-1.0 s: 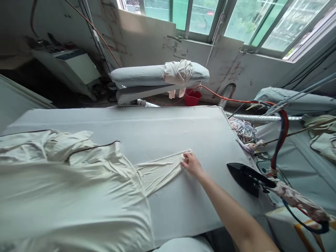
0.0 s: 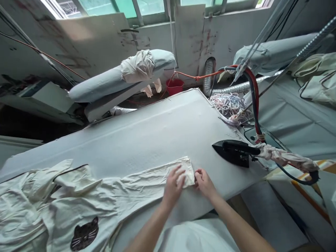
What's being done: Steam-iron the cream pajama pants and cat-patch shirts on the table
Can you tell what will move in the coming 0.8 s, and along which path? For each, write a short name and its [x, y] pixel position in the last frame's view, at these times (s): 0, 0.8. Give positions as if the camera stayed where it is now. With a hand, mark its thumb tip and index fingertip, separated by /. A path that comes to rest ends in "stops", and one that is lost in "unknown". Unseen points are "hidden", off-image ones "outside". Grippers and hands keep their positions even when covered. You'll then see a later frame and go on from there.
cream button-up shirt with cat patch: [92, 213] [91, 232]
left hand: [184, 173]/[185, 168] [213, 176]/[209, 164]
right hand: [193, 171]/[193, 171] [226, 148]/[230, 147]

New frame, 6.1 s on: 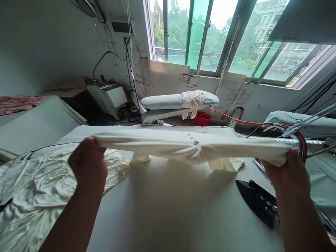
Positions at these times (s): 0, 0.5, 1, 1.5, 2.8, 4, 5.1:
cream button-up shirt with cat patch: [192, 148] [178, 172] [177, 180] [177, 178] [183, 179] [182, 177] [178, 179]
black steam iron: [258, 201] [258, 201] [258, 201] [258, 201] [269, 204] [203, 248] outside
left hand: [98, 141]/[95, 154] [126, 181]/[122, 188] [134, 221]/[130, 222] outside/[161, 250] [182, 234]/[179, 235] [184, 235]/[182, 234] [110, 241]/[110, 241]
right hand: [279, 148]/[269, 147] [234, 189]/[233, 193] [222, 227]/[220, 222] [191, 245]/[187, 240] [257, 191]/[255, 188] outside outside

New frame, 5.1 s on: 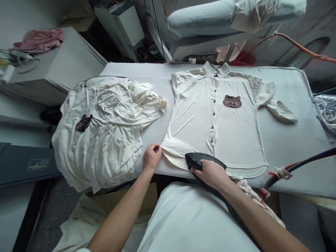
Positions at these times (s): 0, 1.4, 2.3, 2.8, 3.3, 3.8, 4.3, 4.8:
cream button-up shirt with cat patch: [213, 119] [222, 119] [215, 115] [212, 122] [204, 134] [200, 120] [209, 123] [212, 125]
black steam iron: [204, 165] [297, 169] [260, 162] [230, 138] [205, 118] [207, 94] [244, 157] [307, 134]
left hand: [160, 149]/[160, 149] [244, 141]/[248, 146] [238, 134]/[234, 133] [255, 155]/[255, 156] [180, 94]/[176, 97] [174, 90]/[171, 94] [176, 125]/[173, 129] [164, 133]/[165, 140]
right hand: [191, 167]/[198, 170] [311, 153]/[307, 162] [261, 148]/[261, 153] unknown

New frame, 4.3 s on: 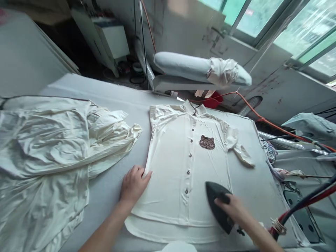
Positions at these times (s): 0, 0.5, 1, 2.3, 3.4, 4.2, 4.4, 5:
cream button-up shirt with cat patch: [188, 168] [193, 175] [186, 234] [193, 203] [186, 219] [179, 213] [180, 218] [187, 203]
black steam iron: [220, 205] [266, 179] stops
left hand: [149, 170]/[144, 175] [131, 189]/[130, 198] outside [200, 150]/[196, 152] [157, 191]/[163, 182] [167, 177]/[172, 170] [169, 165]/[167, 170] [194, 161]/[188, 169]
right hand: [218, 199]/[221, 204] [231, 200]/[226, 197] outside [232, 184]/[232, 184] [217, 190]/[212, 180] [200, 179]/[195, 169] [201, 166]/[198, 166] [186, 184]/[183, 186]

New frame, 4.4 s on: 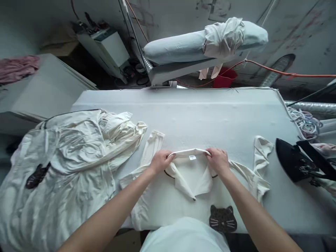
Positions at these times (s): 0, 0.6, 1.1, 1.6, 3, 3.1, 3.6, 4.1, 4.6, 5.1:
cream button-up shirt with cat patch: [189, 203] [192, 190] [208, 198] [214, 196] [192, 197] [192, 196] [177, 197] [169, 199] [172, 204] [179, 193]
black steam iron: [296, 161] [296, 161] [296, 161] [296, 161] [214, 159] [204, 158] [199, 180] [184, 162] [168, 165] [190, 167]
left hand: [174, 156]/[174, 160] [198, 149]/[194, 158] [211, 147]/[207, 152] [214, 147]/[208, 156] [181, 148]/[180, 144] [175, 151]/[176, 151] [174, 156]/[174, 156] [156, 166]/[150, 168] [129, 181]/[118, 187] [169, 149]/[169, 150]
right hand: [209, 153]/[206, 153] [191, 172]/[190, 174] [255, 174]/[258, 177] [279, 161]/[282, 149] [203, 154]/[208, 156] [194, 162]/[200, 160] [180, 179]/[189, 180] [169, 152]/[176, 157] [151, 180]/[158, 174] [169, 166]/[178, 165]

